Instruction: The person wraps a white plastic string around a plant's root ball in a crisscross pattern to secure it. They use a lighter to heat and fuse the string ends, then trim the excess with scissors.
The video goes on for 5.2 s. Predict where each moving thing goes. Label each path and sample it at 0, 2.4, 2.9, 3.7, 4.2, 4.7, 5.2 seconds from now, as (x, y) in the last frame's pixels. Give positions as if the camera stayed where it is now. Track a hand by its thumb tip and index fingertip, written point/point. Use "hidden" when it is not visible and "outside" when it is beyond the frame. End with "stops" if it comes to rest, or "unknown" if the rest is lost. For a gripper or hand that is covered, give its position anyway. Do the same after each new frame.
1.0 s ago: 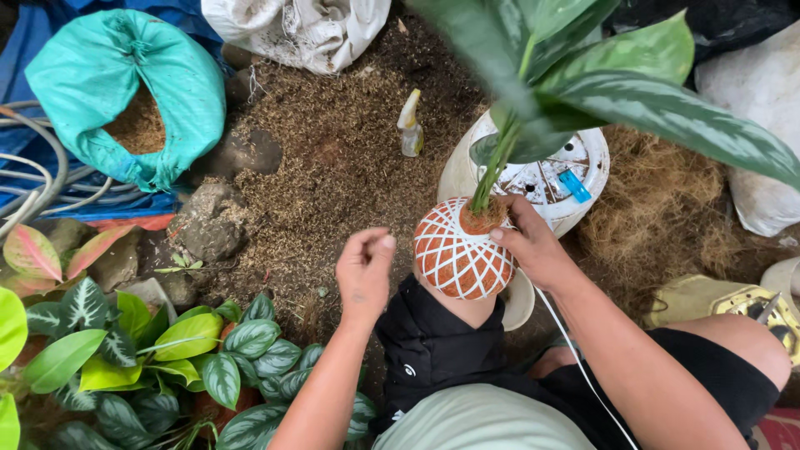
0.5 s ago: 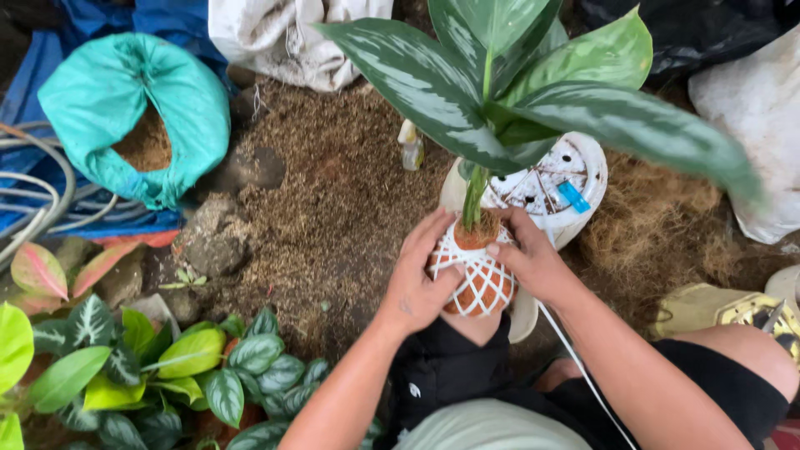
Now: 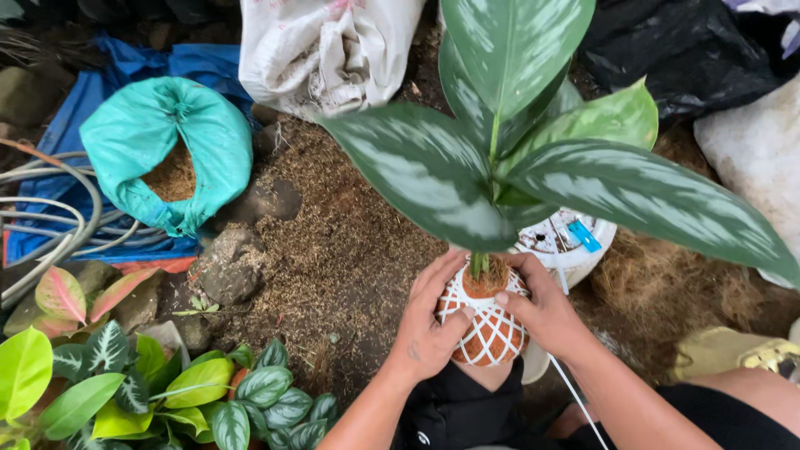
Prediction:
red-handled scissors: hidden outside (552, 388) (552, 352) (554, 347) (555, 347) (706, 426)
long white plastic string: (575, 394) (576, 409) (556, 361) (556, 311) (562, 314) (571, 320) (601, 449)
left hand: (465, 314)/(460, 258) (470, 284)/(458, 228) (481, 284)/(463, 226) (482, 283)/(463, 229) (478, 286)/(469, 235) (477, 286)/(469, 235) (462, 286)/(458, 235)
right hand: (498, 296)/(496, 259) (744, 445)/(745, 412) (536, 395)/(526, 391) (532, 379)/(564, 348) (538, 377)/(576, 358) (537, 375)/(575, 357) (670, 420)/(700, 378)

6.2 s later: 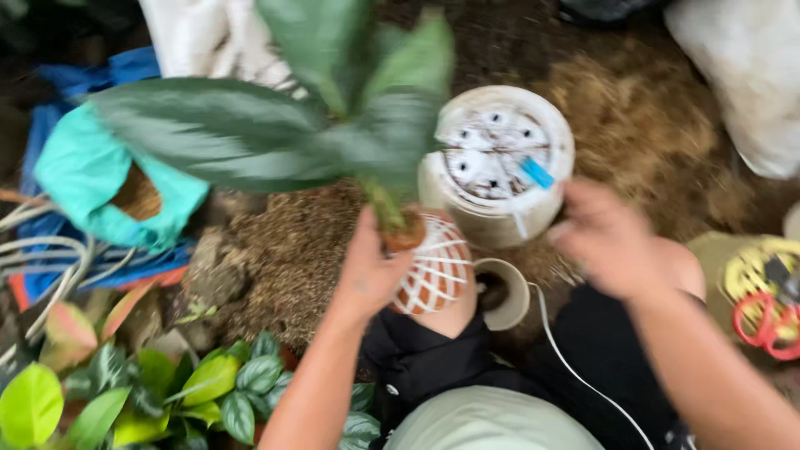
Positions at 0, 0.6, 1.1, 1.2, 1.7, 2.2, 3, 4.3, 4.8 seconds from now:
leafy plant with string-wrapped root ball: (422, 259) (418, 265) (398, 256) (393, 256) (357, 261) (378, 252) (394, 245) (400, 252) (401, 255)
blue lighter: (536, 171) (536, 171) (536, 171) (536, 171) (536, 171) (536, 171) (518, 190) (528, 276) (520, 277)
translucent white glue stick: (519, 222) (519, 222) (519, 222) (519, 222) (519, 222) (519, 222) hidden (445, 258) (443, 261)
left hand: (412, 249)/(391, 197) (409, 264)/(368, 184) (358, 251)/(354, 236) (373, 258)/(354, 222) (362, 260)/(337, 215) (386, 252)/(336, 195) (400, 259)/(371, 224) (394, 249)/(375, 200) (393, 250)/(372, 202)
right hand: (571, 237)/(572, 195) (430, 247)/(420, 213) (407, 244)/(403, 210) (407, 245)/(401, 210) (497, 183)/(498, 177) (549, 153)/(552, 144) (505, 202)/(524, 182) (536, 251)/(516, 275) (527, 249)/(510, 277)

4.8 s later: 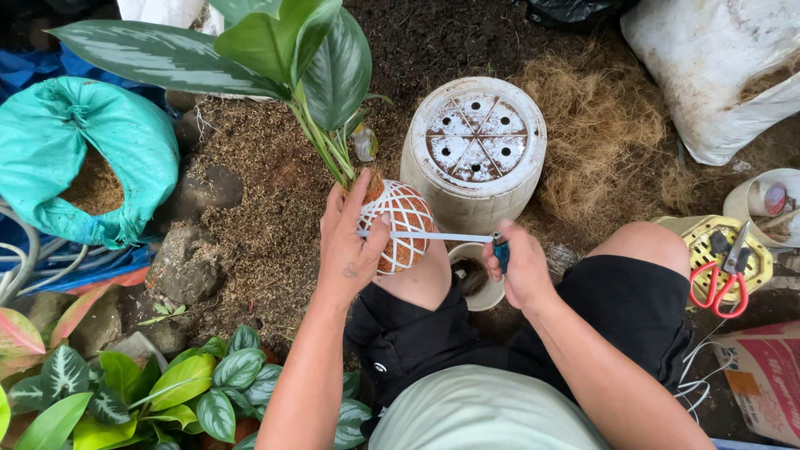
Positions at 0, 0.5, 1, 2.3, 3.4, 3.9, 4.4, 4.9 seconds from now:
leafy plant with string-wrapped root ball: (391, 224) (391, 223) (392, 222) (391, 223) (392, 220) (378, 223) (377, 218) (376, 216)
blue lighter: (501, 252) (500, 252) (498, 253) (496, 254) (501, 210) (467, 217) (484, 146) (394, 187)
translucent white glue stick: (429, 236) (428, 236) (428, 236) (426, 238) (433, 235) (441, 200) (520, 118) (440, 165)
left hand: (384, 218)/(363, 172) (385, 217)/(364, 173) (386, 217)/(364, 173) (384, 218)/(363, 173) (386, 219)/(369, 170) (378, 224)/(342, 169) (380, 224)/(345, 193) (385, 224)/(346, 186)
right hand: (508, 224)/(492, 252) (507, 229)/(492, 253) (504, 231)/(488, 257) (502, 231)/(488, 257) (485, 226)/(493, 204) (485, 224)/(482, 214) (481, 152)/(477, 145) (397, 190)/(396, 183)

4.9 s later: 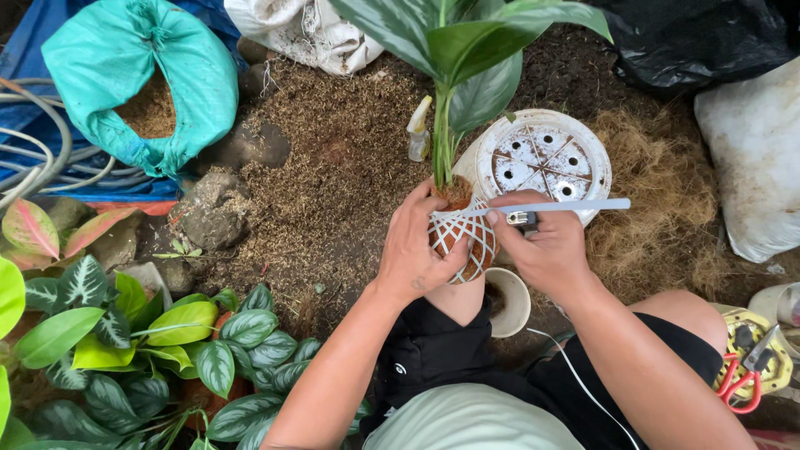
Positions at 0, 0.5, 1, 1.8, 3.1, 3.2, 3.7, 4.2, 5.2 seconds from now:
leafy plant with string-wrapped root ball: (459, 234) (458, 234) (459, 235) (464, 237) (424, 258) (430, 250) (483, 237) (468, 234) (471, 242)
red-handled scissors: (746, 368) (746, 368) (746, 368) (746, 368) (746, 368) (746, 368) (749, 393) (599, 249) (561, 206)
blue lighter: (522, 220) (511, 220) (502, 234) hidden (593, 191) stops
translucent white glue stick: (550, 206) (536, 210) (524, 232) (503, 261) (574, 230) stops
left hand: (464, 244)/(440, 197) (464, 244)/(439, 196) (463, 246)/(438, 198) (465, 248)/(440, 196) (415, 261)/(370, 179) (431, 254)/(390, 169) (493, 234)/(466, 162) (462, 218)/(467, 177) (465, 224)/(481, 184)
right hand: (493, 216)/(493, 209) (487, 216)/(489, 206) (490, 234)/(483, 211) (536, 252)/(516, 229) (643, 200)/(646, 192) (737, 239)/(736, 237) (635, 297)/(651, 284) (598, 278)/(604, 223) (560, 242)/(575, 185)

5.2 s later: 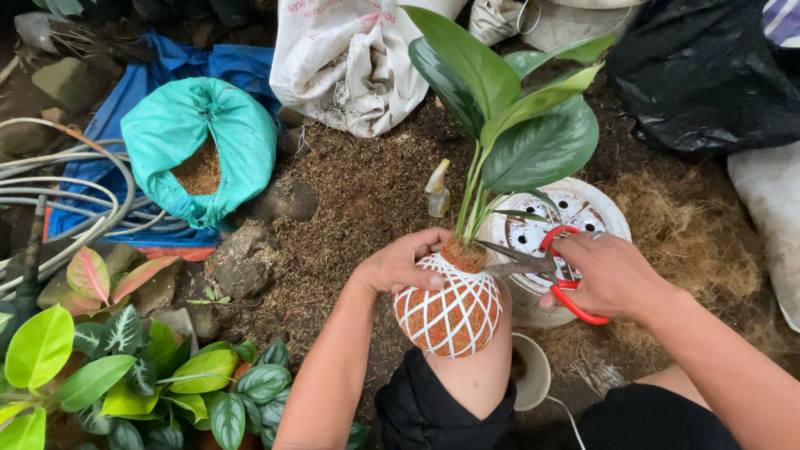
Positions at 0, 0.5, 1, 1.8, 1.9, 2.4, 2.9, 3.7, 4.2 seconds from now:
leafy plant with string-wrapped root ball: (450, 301) (456, 298) (457, 298) (439, 297) (440, 295) (443, 292) (424, 286) stops
red-handled scissors: (548, 267) (549, 290) (541, 307) (485, 298) (474, 295) (496, 310) (480, 300) (457, 315) (506, 294)
left hand: (442, 284)/(463, 246) (464, 291)/(471, 246) (472, 293)/(465, 244) (461, 290)/(440, 237) (465, 288)/(438, 234) (450, 269)/(427, 221) (425, 283)/(398, 241) (423, 251)/(432, 231) (430, 237)/(435, 231)
right hand: (540, 305)/(555, 249) (546, 318)/(561, 264) (543, 321)/(567, 276) (511, 311)/(536, 257) (506, 314)/(533, 253) (495, 314)/(515, 281) (482, 302)/(485, 270) (451, 326)/(478, 290) (510, 311)/(537, 282)

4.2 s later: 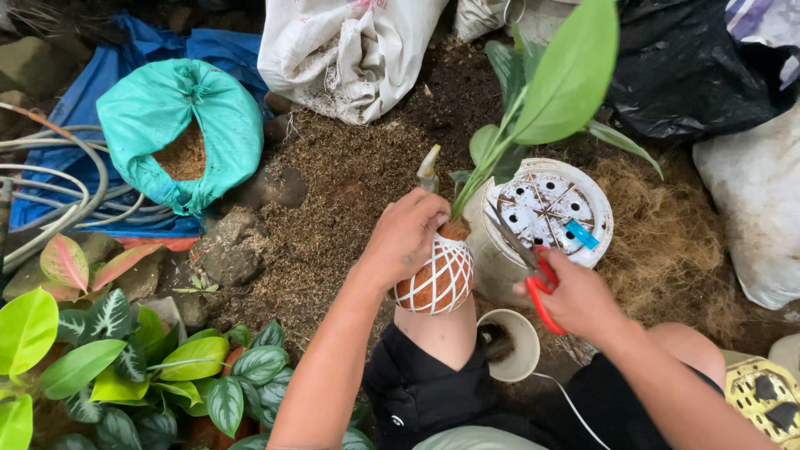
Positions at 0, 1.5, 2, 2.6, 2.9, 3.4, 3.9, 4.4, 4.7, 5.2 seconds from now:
leafy plant with string-wrapped root ball: (435, 269) (441, 270) (443, 271) (454, 273) (460, 274) (463, 274) (461, 275) (449, 275) stops
left hand: (440, 218)/(445, 212) (445, 222)/(450, 216) (450, 225)/(457, 217) (466, 284)/(443, 221) (477, 290)/(446, 228) (483, 289)/(445, 231) (475, 281)/(444, 228) (455, 241)/(449, 214) (449, 233)/(448, 229) (445, 236)/(444, 234)
right hand: (514, 291)/(538, 263) (522, 281)/(544, 240) (528, 285)/(560, 252) (529, 295)/(562, 262) (525, 300)/(564, 272) (522, 305)/(565, 268) (524, 302)/(560, 261) (522, 309)/(555, 266) (526, 305)/(557, 258) (517, 295)/(559, 255)

